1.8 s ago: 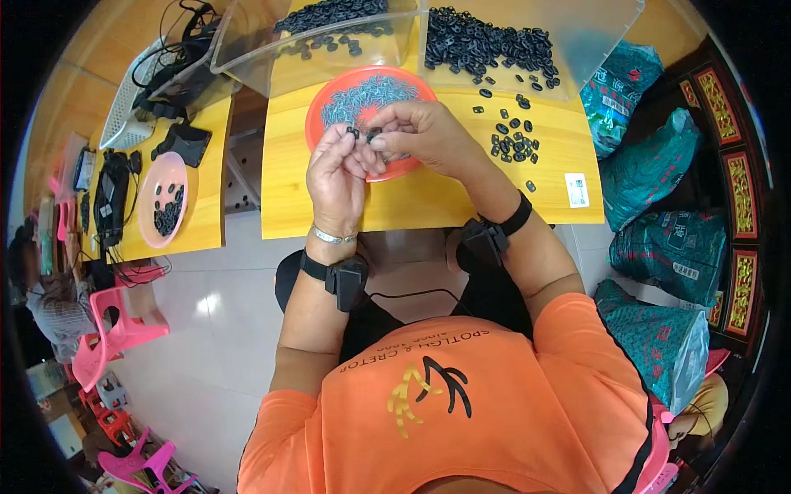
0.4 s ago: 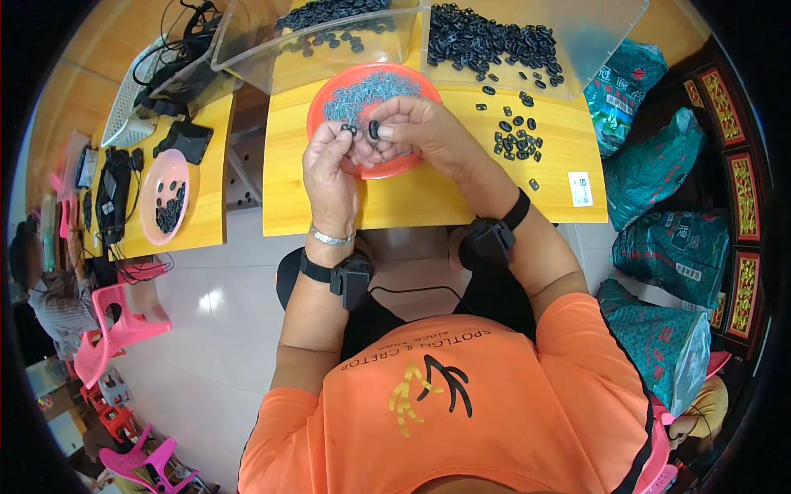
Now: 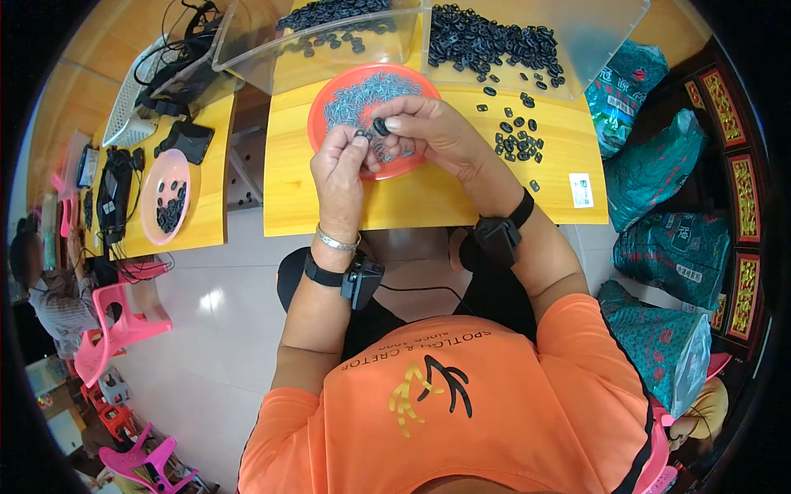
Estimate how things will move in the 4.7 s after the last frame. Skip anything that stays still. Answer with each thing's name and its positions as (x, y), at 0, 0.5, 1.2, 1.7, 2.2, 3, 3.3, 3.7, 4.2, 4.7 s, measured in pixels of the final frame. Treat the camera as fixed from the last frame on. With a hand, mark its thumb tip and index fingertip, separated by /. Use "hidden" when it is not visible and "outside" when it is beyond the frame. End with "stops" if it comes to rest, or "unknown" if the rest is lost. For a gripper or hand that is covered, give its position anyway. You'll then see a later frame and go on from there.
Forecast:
black oval plastic shell: (381, 127) (379, 125) (367, 133) (373, 135) (376, 137) (368, 134) (371, 137) stops
left hand: (358, 137)/(366, 146) (366, 140)/(370, 151) (359, 139)/(368, 150) (364, 136)/(378, 149) (363, 136)/(381, 150) (353, 134)/(370, 137) (357, 136)/(375, 141) (353, 137)/(373, 147) stops
right hand: (393, 124)/(375, 115) (388, 123)/(377, 114) (373, 148)/(362, 130) (382, 147)/(365, 128) (381, 145)/(368, 134) (381, 148)/(366, 120) (384, 147)/(370, 126) (383, 147)/(371, 131) (385, 146)/(367, 130) (381, 156)/(365, 127)

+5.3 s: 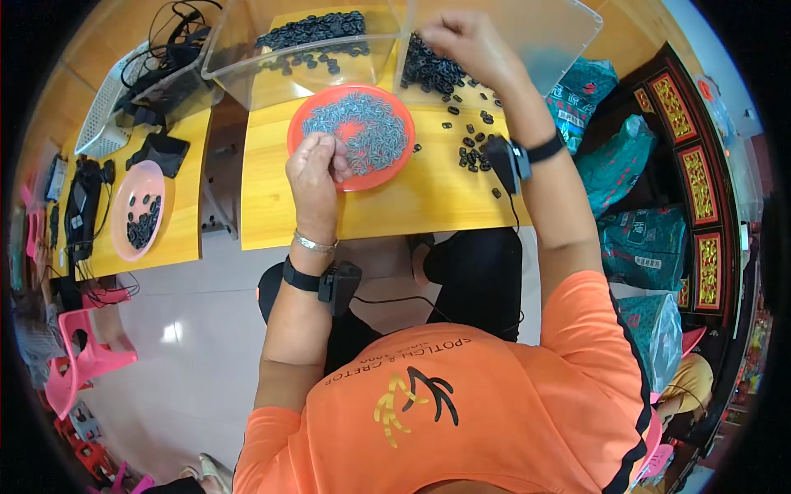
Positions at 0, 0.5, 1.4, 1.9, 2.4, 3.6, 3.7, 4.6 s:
small black plastic insert: (446, 125) hidden hidden hidden hidden (308, 137) (305, 139) (318, 141)
left hand: (326, 137)/(340, 151) (335, 134)/(348, 149) (349, 141)/(360, 151) (316, 133)/(322, 143) (322, 137)/(325, 148) (299, 137)/(308, 141) (301, 140)/(309, 145) (316, 145)/(321, 150)
right hand: (425, 43)/(424, 36) (452, 125)/(456, 122) (363, 135)/(359, 130) (375, 138)/(371, 128) (369, 128)/(373, 126) (371, 134)/(371, 130) (362, 149)/(361, 145) (351, 165)/(353, 166)

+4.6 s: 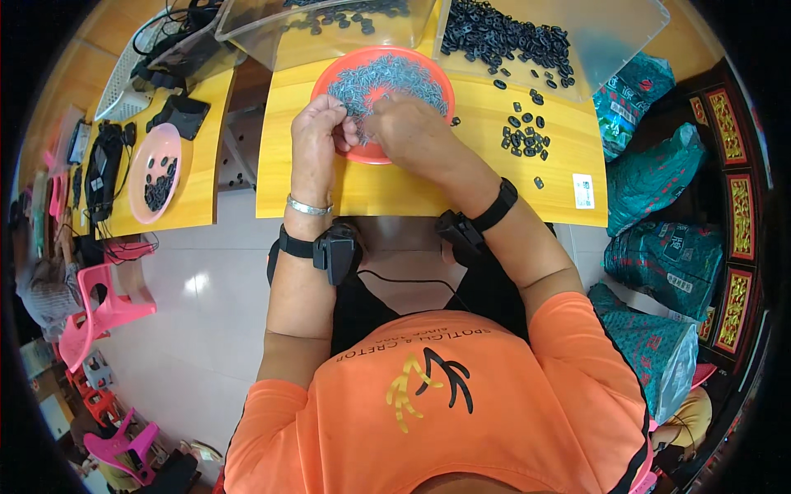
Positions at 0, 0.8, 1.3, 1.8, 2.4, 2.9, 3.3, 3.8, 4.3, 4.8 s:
small black plastic insert: (342, 105) (344, 107) (344, 106) (345, 105) (342, 105) (332, 102) (332, 100) (320, 97) (325, 96) (376, 114)
left hand: (340, 110)/(345, 116) (339, 109)/(346, 116) (341, 108)/(346, 117) (342, 108)/(349, 116) (340, 108)/(346, 114) (329, 103)/(335, 110) (328, 104)/(335, 109) (317, 101)/(326, 105) (321, 98)/(329, 105) (374, 117)/(374, 124)
right hand: (379, 133)/(382, 134) (383, 132)/(387, 127) (390, 118)/(391, 113) (376, 128)/(382, 124) (384, 110)/(388, 106) (373, 121)/(380, 119) (383, 111)/(387, 111) (378, 131)/(377, 126) (375, 122)/(382, 115) (391, 98)/(393, 95)

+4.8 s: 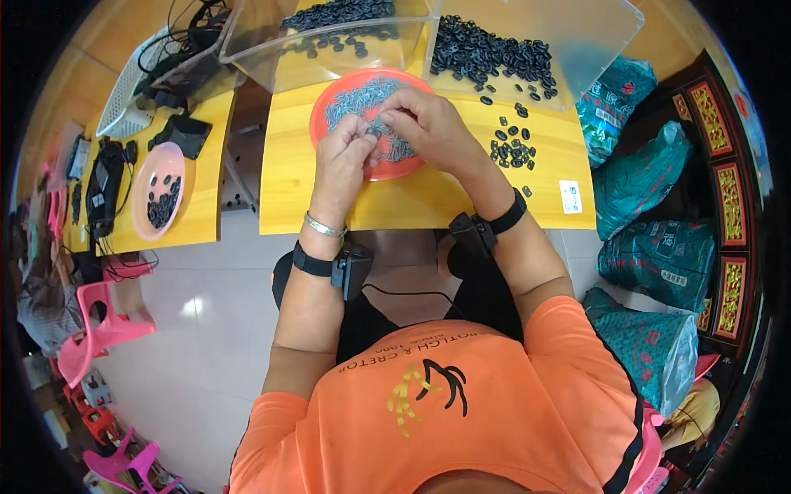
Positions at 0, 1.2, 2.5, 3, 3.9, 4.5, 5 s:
black oval plastic shell: (486, 100) (486, 100) hidden (384, 119) (374, 127) (384, 131) (373, 123)
left hand: (370, 136)/(371, 143) (374, 145)/(371, 151) (356, 135)/(360, 142) (359, 132)/(365, 137) (351, 134)/(358, 137) (359, 141)/(365, 144) (361, 135)/(368, 140)
right hand: (386, 117)/(388, 115) (385, 132)/(391, 130) (473, 108)/(472, 103) (390, 120)/(381, 108) (380, 133)/(373, 122) (388, 138)/(382, 127) (380, 132)/(367, 116)

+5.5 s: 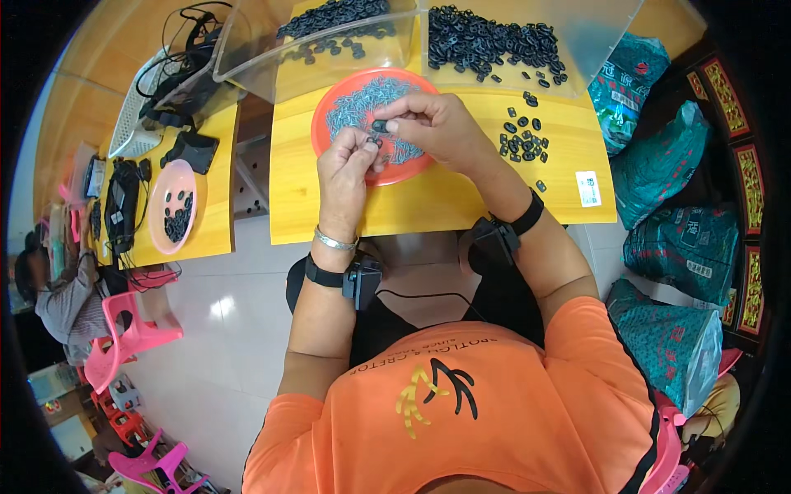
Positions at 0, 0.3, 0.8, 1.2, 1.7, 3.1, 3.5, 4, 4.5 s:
left hand: (370, 144)/(374, 151) (369, 144)/(373, 152) (365, 144)/(371, 150) (368, 140)/(379, 151) (365, 140)/(385, 148) (337, 127)/(354, 138) (343, 129)/(360, 138) (376, 135)/(390, 138) (368, 138)/(384, 147)
right hand: (391, 128)/(379, 120) (385, 135)/(373, 128) (379, 153)/(367, 134) (386, 155)/(368, 135) (389, 148)/(372, 132) (461, 128)/(463, 118) (462, 134)/(467, 128) (372, 115)/(367, 113) (374, 129)/(368, 130)

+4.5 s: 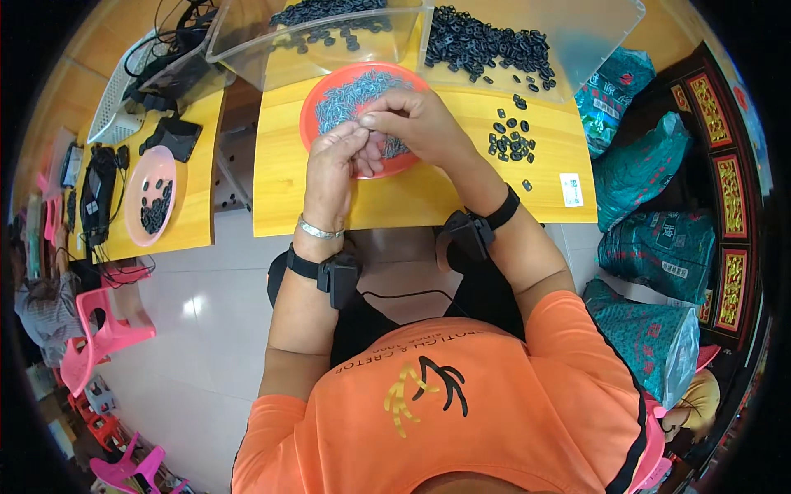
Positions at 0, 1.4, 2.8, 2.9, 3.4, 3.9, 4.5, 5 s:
small black plastic insert: hidden (360, 127) (365, 128) (369, 132) (372, 136) (378, 148) (358, 126) (362, 129)
left hand: (362, 129)/(378, 140) (356, 128)/(359, 141) (362, 134)/(366, 144) (368, 140)/(372, 150) (374, 143)/(379, 152) (379, 149)/(374, 153) (359, 131)/(364, 139) (362, 133)/(369, 145)
right hand: (369, 120)/(363, 121) (386, 113)/(381, 108) (376, 129)/(370, 124) (378, 130)/(371, 124) (381, 132)/(370, 127) (386, 139)/(375, 135) (371, 120)/(369, 111) (373, 124)/(369, 114)

